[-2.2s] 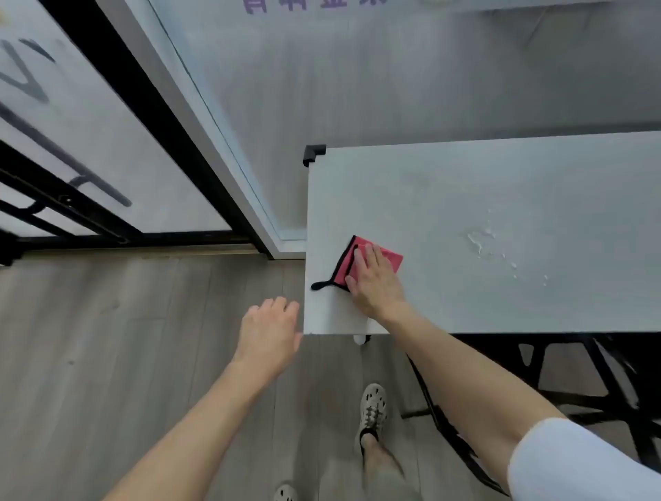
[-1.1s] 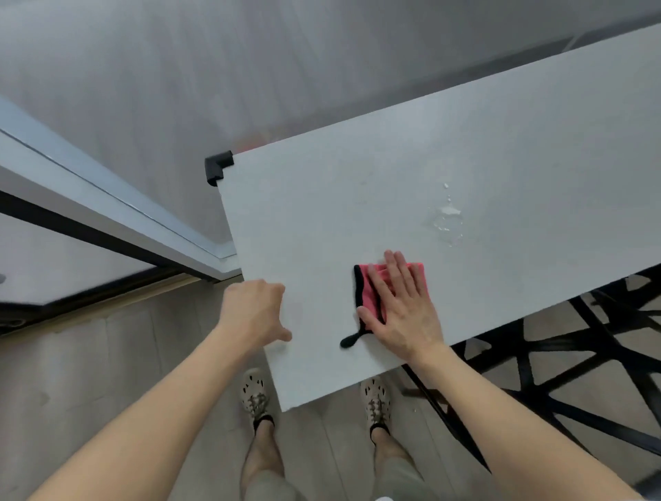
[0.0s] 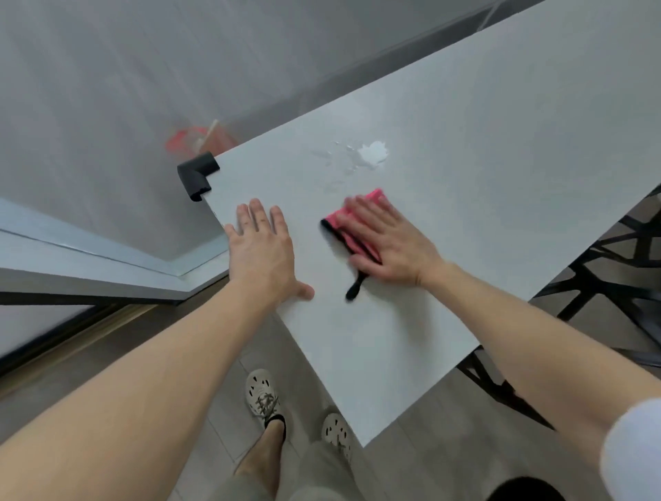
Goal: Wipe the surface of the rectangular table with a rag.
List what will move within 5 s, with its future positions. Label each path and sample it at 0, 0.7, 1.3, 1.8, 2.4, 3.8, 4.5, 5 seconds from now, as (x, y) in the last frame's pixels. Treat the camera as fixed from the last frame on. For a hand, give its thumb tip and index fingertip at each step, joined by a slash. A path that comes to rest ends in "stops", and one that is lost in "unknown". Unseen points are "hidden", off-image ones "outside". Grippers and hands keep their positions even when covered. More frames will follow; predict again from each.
pink rag with black trim: (362, 227) (346, 145) (274, 165) (254, 162) (281, 157) (246, 178) (240, 207) (260, 199)
left hand: (318, 292)/(271, 200) (312, 292)/(266, 203) (312, 288)/(265, 204) (309, 290)/(264, 202) (314, 289)/(266, 200) (184, 192)/(204, 173) (179, 184)/(197, 174) (175, 191)/(192, 170)
right hand: (350, 253)/(341, 209) (320, 157)/(328, 121) (262, 189)/(246, 153) (243, 186)/(225, 154) (276, 177)/(252, 148) (225, 190)/(233, 152) (218, 224)/(223, 181) (229, 187)/(264, 164)

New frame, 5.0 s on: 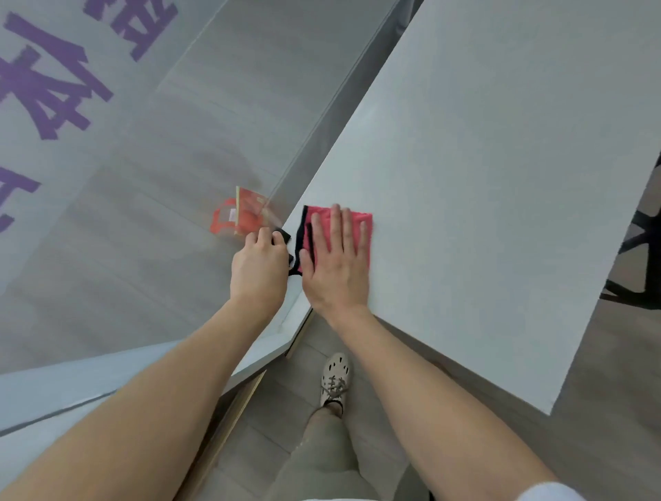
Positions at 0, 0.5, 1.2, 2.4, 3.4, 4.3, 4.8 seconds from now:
pink rag with black trim: (336, 241) (388, 253) (371, 268) (533, 301) (494, 279) (478, 284) (533, 220)
left hand: (265, 269)/(268, 245) (263, 261)/(269, 241) (295, 271)/(306, 246) (438, 338)/(419, 245) (442, 339)/(423, 234) (441, 315)/(418, 244) (519, 262)/(460, 179)
right hand: (307, 244)/(324, 210) (359, 246)/(392, 226) (344, 270)/(363, 236) (525, 331)/(512, 288) (494, 311)/(470, 276) (469, 310)/(447, 277) (512, 240)/(499, 203)

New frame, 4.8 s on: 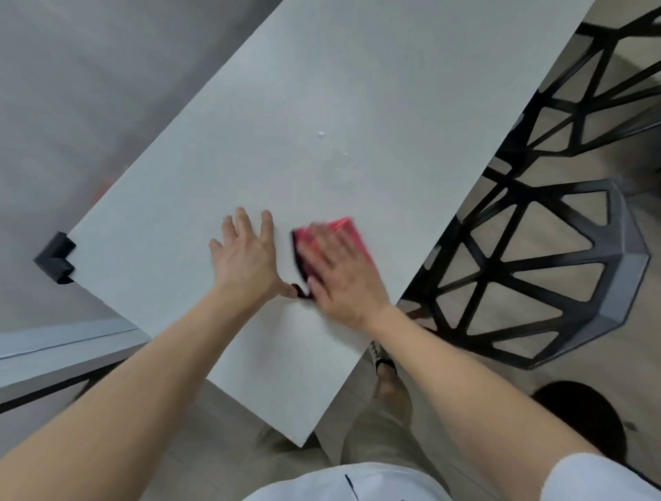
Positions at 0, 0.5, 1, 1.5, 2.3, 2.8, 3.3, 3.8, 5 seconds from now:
pink rag with black trim: (333, 255) (367, 202) (357, 153) (352, 129) (345, 200) (365, 225) (372, 239) (332, 236) (278, 59)
left hand: (307, 296)/(264, 206) (305, 300)/(266, 202) (304, 297)/(266, 199) (307, 295)/(267, 197) (255, 290)/(216, 210) (253, 289)/(215, 208) (249, 245)/(248, 223) (259, 219)/(261, 228) (188, 215)/(173, 159)
right hand: (311, 273)/(303, 235) (340, 212)/(341, 177) (329, 161)/(332, 130) (321, 137)/(331, 107) (331, 218)/(321, 187) (350, 242)/(340, 210) (367, 264)/(347, 235) (331, 264)/(305, 239) (244, 62)/(256, 37)

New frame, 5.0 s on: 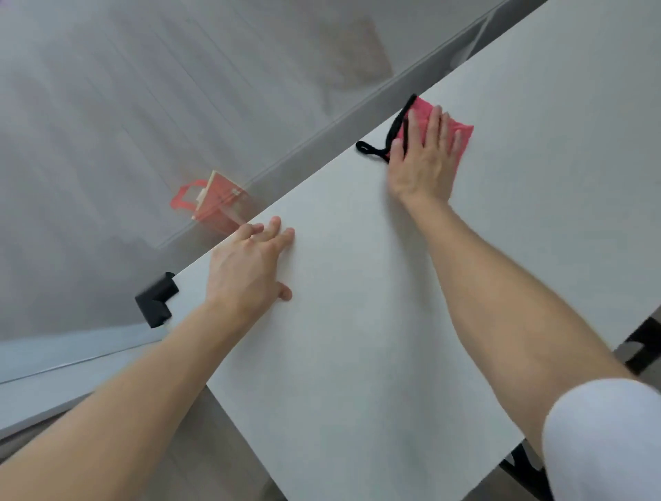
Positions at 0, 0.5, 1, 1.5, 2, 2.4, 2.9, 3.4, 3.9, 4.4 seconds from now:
pink rag with black trim: (432, 138) (373, 182) (388, 206) (477, 241) (487, 369) (494, 372) outside outside outside outside
left hand: (295, 285)/(295, 222) (201, 318)/(203, 323) (243, 414)/(238, 424) (322, 459)/(318, 459) (392, 488)/(383, 473) (460, 358)/(447, 342) outside outside outside outside
right hand: (397, 135)/(412, 108) (338, 189)/(351, 154) (352, 219)/(362, 181) (450, 260)/(449, 220) (483, 393)/(468, 344) (527, 394)/(527, 396) outside outside outside outside

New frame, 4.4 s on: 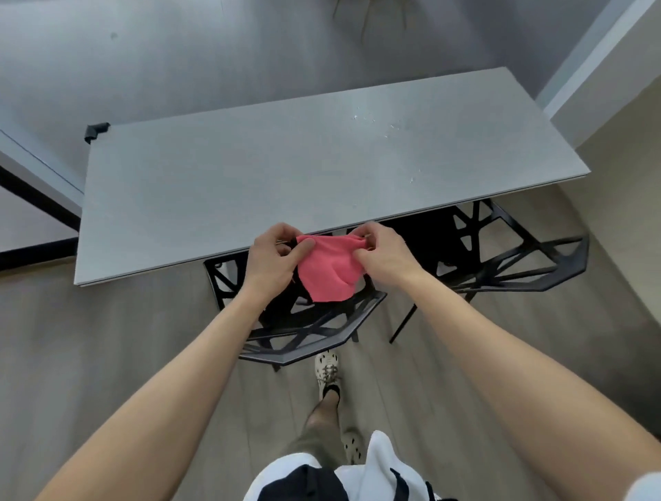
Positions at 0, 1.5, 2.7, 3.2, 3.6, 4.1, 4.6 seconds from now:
pink rag with black trim: (330, 265) (364, 145) (327, 111) (293, 135) (307, 152) (319, 120) (349, 98)
left hand: (313, 239)/(305, 240) (291, 203)/(276, 193) (290, 207)/(277, 201) (292, 206)/(279, 200) (295, 210)/(279, 204) (307, 159)/(294, 155) (305, 164)/(294, 157)
right hand: (360, 254)/(349, 241) (345, 148)/(350, 132) (308, 118)/(313, 103) (282, 145)/(276, 130) (294, 164)/(290, 148) (310, 128)/(302, 115) (334, 99)/(339, 89)

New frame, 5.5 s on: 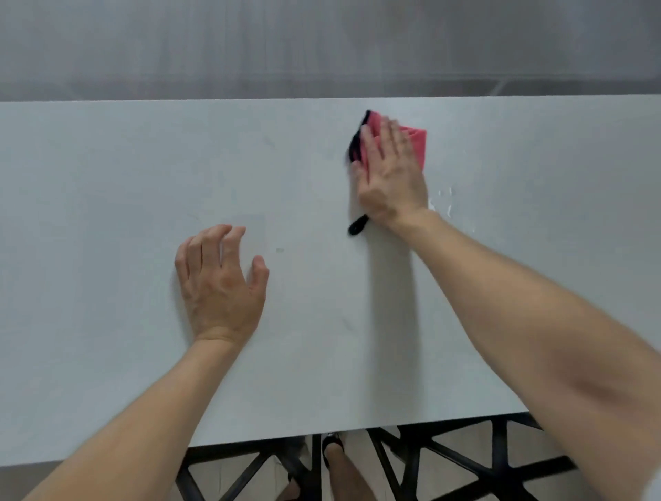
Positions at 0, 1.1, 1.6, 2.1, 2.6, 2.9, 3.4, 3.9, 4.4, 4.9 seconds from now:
pink rag with black trim: (388, 152) (442, 129) (338, 241) (368, 276) (461, 238) (359, 343) (428, 352) (520, 341) (602, 337) outside
left hand: (250, 253)/(232, 230) (305, 273)/(296, 244) (300, 276)/(294, 249) (301, 278)/(294, 250) (296, 282)/(296, 251) (295, 282)/(296, 253) (299, 279)/(297, 256) (301, 277)/(301, 256) (420, 306)/(415, 283) (462, 320)/(456, 308)
right hand: (355, 159)/(369, 124) (412, 131)/(419, 100) (310, 262)/(312, 218) (358, 296)/(337, 263) (436, 245)/(435, 208) (340, 370)/(328, 324) (407, 368)/(403, 321) (487, 348)/(492, 305) (565, 343)/(574, 300) (660, 338)/outside

